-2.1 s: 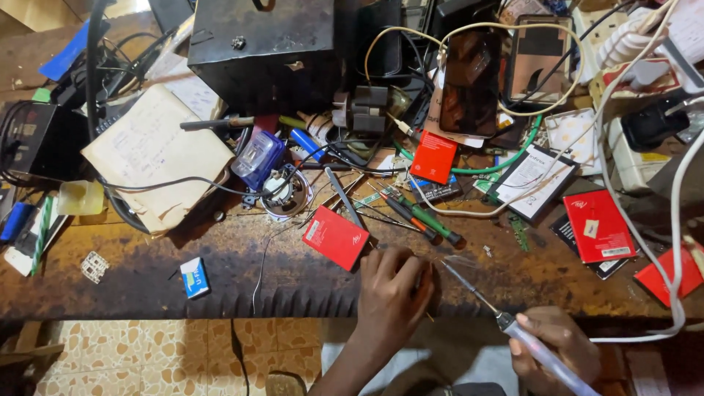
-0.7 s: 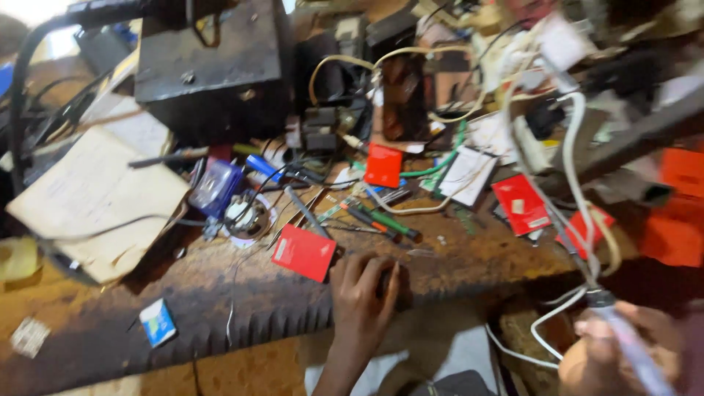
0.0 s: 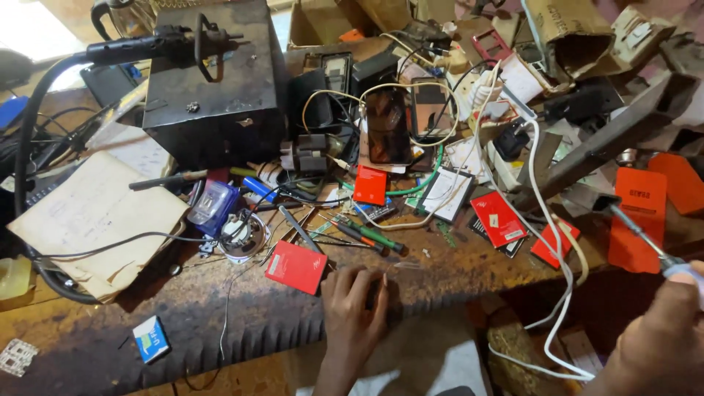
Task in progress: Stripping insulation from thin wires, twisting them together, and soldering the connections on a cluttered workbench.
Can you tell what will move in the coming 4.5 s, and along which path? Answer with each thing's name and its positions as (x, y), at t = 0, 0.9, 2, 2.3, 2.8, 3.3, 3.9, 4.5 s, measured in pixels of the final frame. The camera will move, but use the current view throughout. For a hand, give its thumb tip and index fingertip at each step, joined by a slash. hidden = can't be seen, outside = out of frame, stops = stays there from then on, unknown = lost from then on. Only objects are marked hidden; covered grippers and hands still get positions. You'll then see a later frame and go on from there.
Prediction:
red phone battery: (296, 267) (296, 267) (308, 270) (329, 280) (347, 290) (353, 290) (353, 292) (353, 297)
thin yellow-and-white strip with wires: hidden (386, 273) (381, 292) (380, 287) (382, 304) hidden hidden (369, 266)
left hand: (384, 281)/(381, 278) (381, 275)/(379, 270) (324, 275)/(306, 255) (320, 275)/(327, 269) (330, 275)/(350, 277) (331, 273)/(351, 278) (328, 279)/(350, 281) (333, 274)/(348, 276)
right hand: (674, 274)/(679, 265) (394, 267)/(390, 265) (378, 263)/(383, 264) (374, 262)/(374, 257) (366, 277)/(360, 270) (365, 277)/(361, 269) (359, 283)/(358, 274) (364, 291)/(363, 278)

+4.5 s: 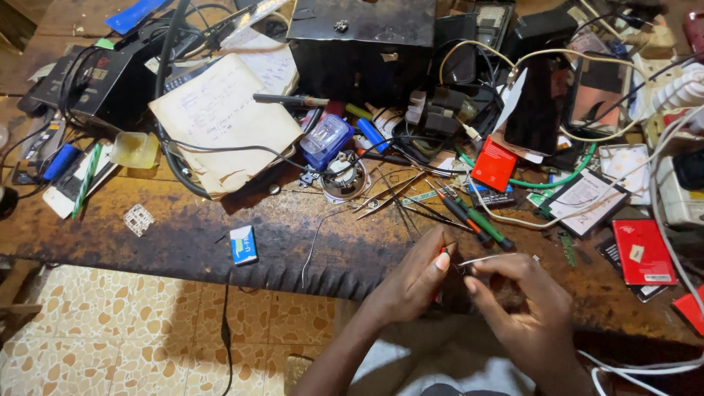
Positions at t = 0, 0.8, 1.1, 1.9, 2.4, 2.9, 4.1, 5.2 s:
red phone battery: (442, 282) (446, 284) (453, 297) (464, 305) (466, 305) (464, 301) (450, 276) (430, 257)
thin yellow-and-white strip with wires: (484, 260) (488, 295) (479, 288) hidden hidden hidden hidden (471, 343)
left hand: (446, 256)/(453, 261) (451, 287)/(448, 280) (462, 311)/(450, 291) (474, 319)/(463, 288) (477, 319)/(465, 286) (471, 319)/(464, 284) (453, 284)/(453, 280) (430, 263)/(437, 262)
right hand: (469, 283)/(473, 270) (499, 300)/(513, 299) (488, 310)/(488, 304) (487, 311)/(490, 312) (487, 311)/(487, 309) (493, 309)/(494, 308) (477, 306)/(479, 283) (486, 308)/(492, 306)

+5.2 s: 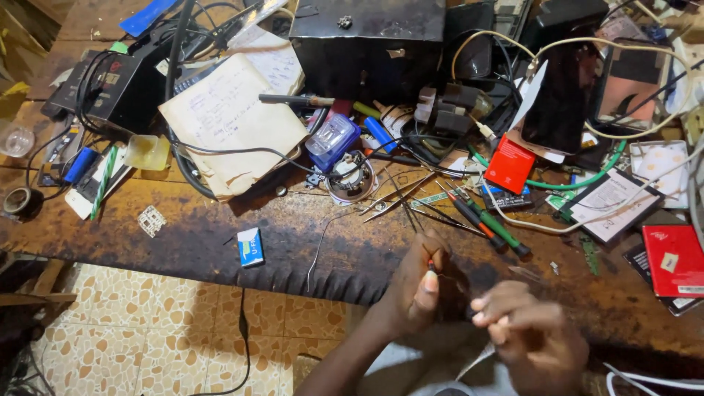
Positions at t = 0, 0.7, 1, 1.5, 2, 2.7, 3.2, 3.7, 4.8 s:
red phone battery: (431, 270) (448, 284) (447, 287) (454, 293) (456, 292) (458, 294) (428, 292) (429, 293) (469, 340)
thin yellow-and-white strip with wires: (476, 361) (459, 334) (454, 337) (465, 352) (467, 356) (467, 359) (421, 319) (422, 316) (469, 362)
left hand: (431, 276)/(441, 273) (447, 297)/(454, 290) (444, 299)/(455, 293) (452, 307)/(459, 295) (455, 306)/(462, 296) (458, 307)/(463, 298) (415, 266)/(430, 272) (417, 266)/(429, 271) (463, 293)/(472, 311)
right hand: (493, 324)/(500, 321) (471, 298)/(473, 291) (468, 302)/(473, 290) (471, 303)/(473, 308) (467, 302)/(472, 311) (468, 305)/(475, 312) (497, 276)/(490, 268) (470, 297)/(447, 301) (487, 364)/(510, 355)

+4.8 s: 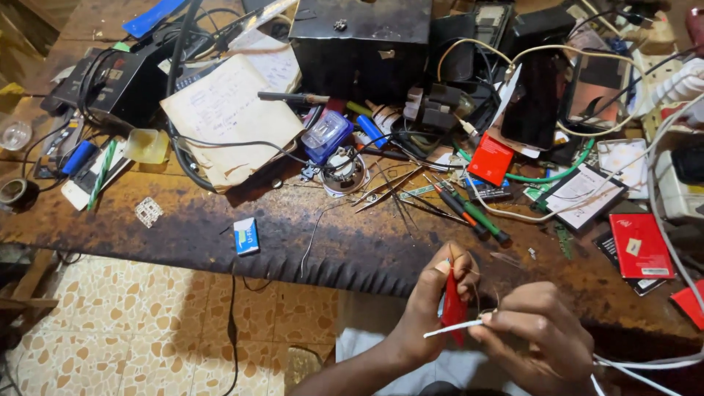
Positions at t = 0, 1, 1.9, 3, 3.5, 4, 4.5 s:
red phone battery: (453, 308) (485, 357) (478, 339) hidden hidden (446, 320) (464, 307)
thin yellow-and-white strip with wires: (453, 328) outside hidden hidden hidden hidden (488, 270)
left hand: (448, 265)/(457, 283) (479, 316)/(488, 312) (472, 305)/(478, 306) unknown
right hand: (469, 329)/(490, 319) (570, 338)/(552, 345) (555, 322)/(550, 327) unknown

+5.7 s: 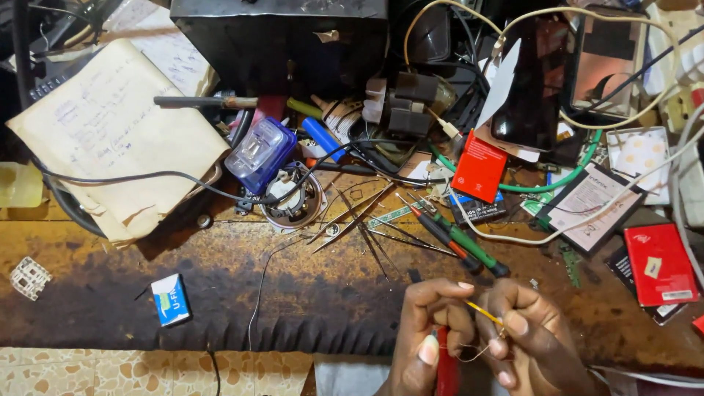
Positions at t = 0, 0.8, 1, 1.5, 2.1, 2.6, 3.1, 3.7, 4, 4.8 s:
red phone battery: (445, 363) (441, 347) (440, 342) (439, 332) stops
thin yellow-and-white strip with wires: (484, 312) (480, 304) (467, 294) (466, 286) (465, 285) (464, 283) stops
left hand: (431, 341)/(464, 293) (424, 325)/(459, 296) (424, 321)/(455, 313) (426, 303)/(449, 312) (429, 307)/(450, 311) (431, 311)/(460, 308) (430, 309)/(456, 307) stops
right hand: (508, 315)/(502, 324) (498, 305)/(495, 318) (498, 304)/(494, 316) (492, 295)/(493, 309) (493, 293)/(492, 307) stops

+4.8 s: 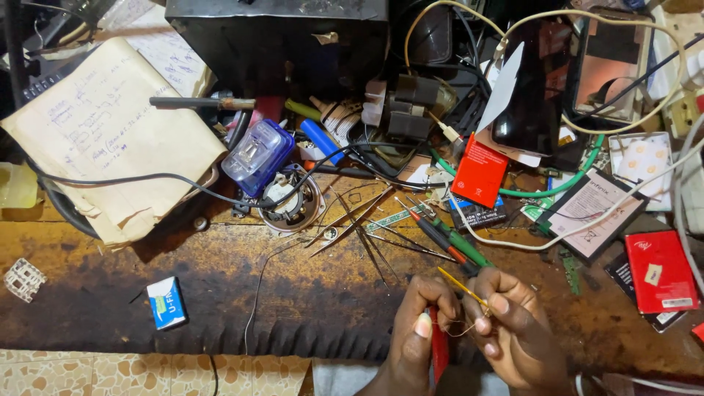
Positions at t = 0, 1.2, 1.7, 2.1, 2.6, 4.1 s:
red phone battery: (439, 345) outside outside (436, 384) (439, 382) (320, 295)
thin yellow-and-white strip with wires: (462, 286) (459, 290) (472, 286) (475, 281) (479, 276) (450, 290)
left hand: (426, 320)/(448, 319) (406, 395)/(442, 363) (410, 380)/(438, 360) (410, 353)/(432, 346) (418, 348)/(443, 326) (333, 277)/(328, 259)
right hand: (492, 296)/(491, 309) (486, 303)/(482, 311) (492, 312)/(485, 317) (496, 307)/(488, 310) (498, 301)/(488, 307) (467, 305)/(467, 311)

